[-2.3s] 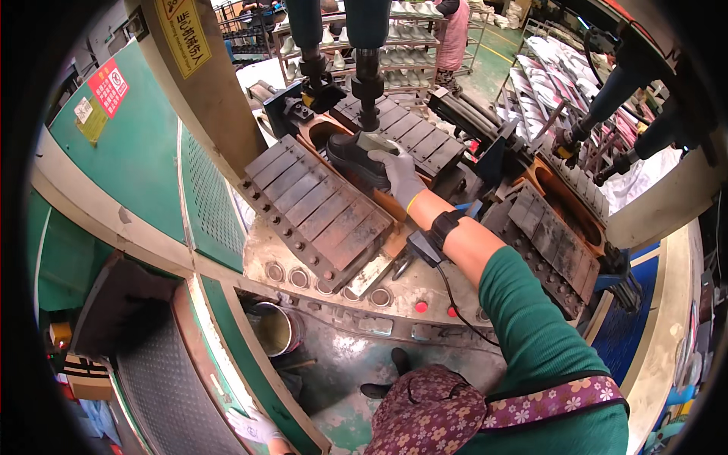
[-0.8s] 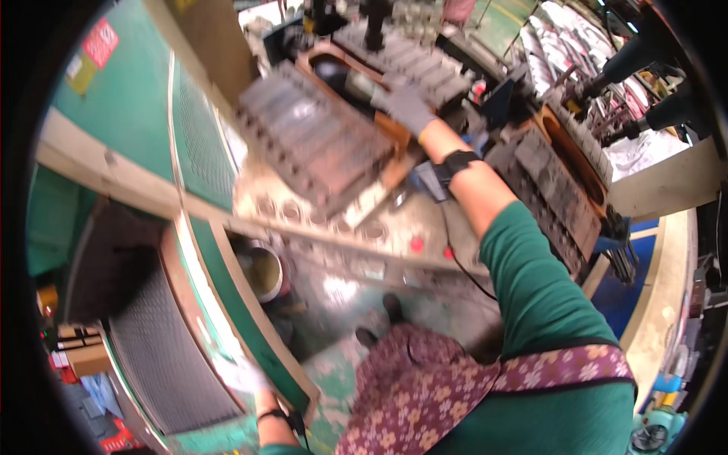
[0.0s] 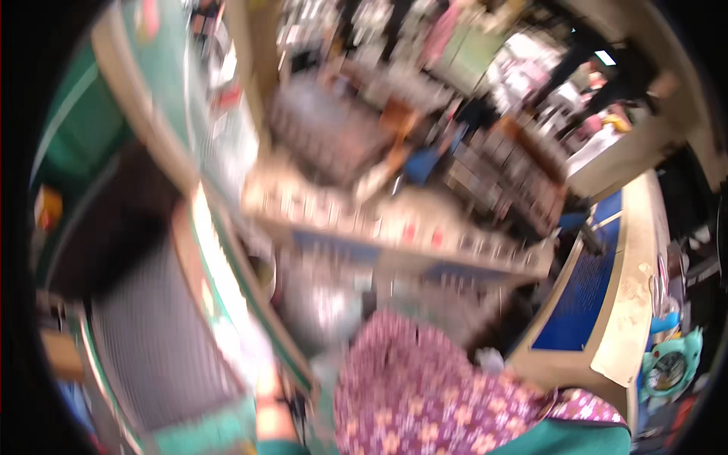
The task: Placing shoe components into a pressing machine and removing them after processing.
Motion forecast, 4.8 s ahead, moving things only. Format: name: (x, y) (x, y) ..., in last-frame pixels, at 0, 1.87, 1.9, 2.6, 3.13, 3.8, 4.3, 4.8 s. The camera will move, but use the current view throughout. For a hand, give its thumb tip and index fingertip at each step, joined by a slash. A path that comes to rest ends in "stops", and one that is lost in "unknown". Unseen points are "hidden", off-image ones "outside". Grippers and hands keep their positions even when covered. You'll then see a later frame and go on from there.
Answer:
left hand: (250, 335)/(229, 334) (367, 310)/(363, 302) (384, 313)/(382, 309) (522, 430)/(524, 426) (555, 363)/(556, 355) (559, 359)/(559, 351) (546, 379)/(540, 377) outside
right hand: (473, 359)/(475, 355) (444, 424)/(439, 428) (442, 427)/(437, 429) outside outside outside outside outside

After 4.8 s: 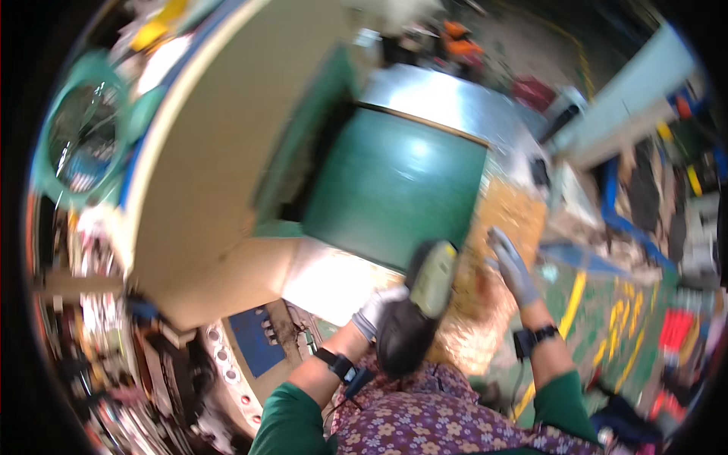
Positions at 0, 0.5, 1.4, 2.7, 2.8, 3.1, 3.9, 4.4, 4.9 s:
black shoe on a pale green last: (416, 309) (302, 427) (132, 363) (142, 366) (142, 366) (142, 366) hidden hidden hidden
left hand: (410, 285)/(432, 282) (292, 413)/(313, 408) (323, 449)/(322, 441) (367, 443)/(370, 446) outside outside outside outside outside
right hand: (500, 254)/(498, 235) (315, 399)/(292, 378) (131, 346)/(129, 332) (132, 338)/(131, 330) (131, 334)/(130, 328) (209, 340)/(207, 336) (303, 337)/(306, 336) (290, 367)/(295, 364) outside

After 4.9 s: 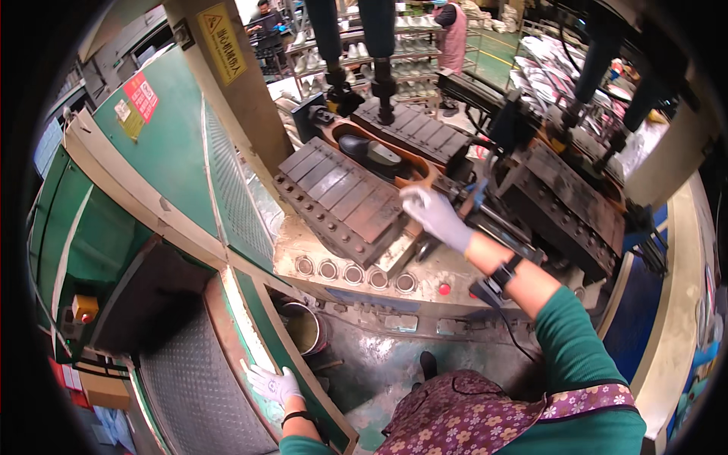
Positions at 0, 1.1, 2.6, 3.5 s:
black shoe on a pale green last: (374, 155) (376, 147) (173, 356) hidden
left hand: (284, 370)/(251, 365) (288, 372)/(254, 367) (159, 374)/(156, 370) outside
right hand: (408, 207)/(407, 198) (387, 162)/(396, 142) (360, 453)/(358, 439) outside

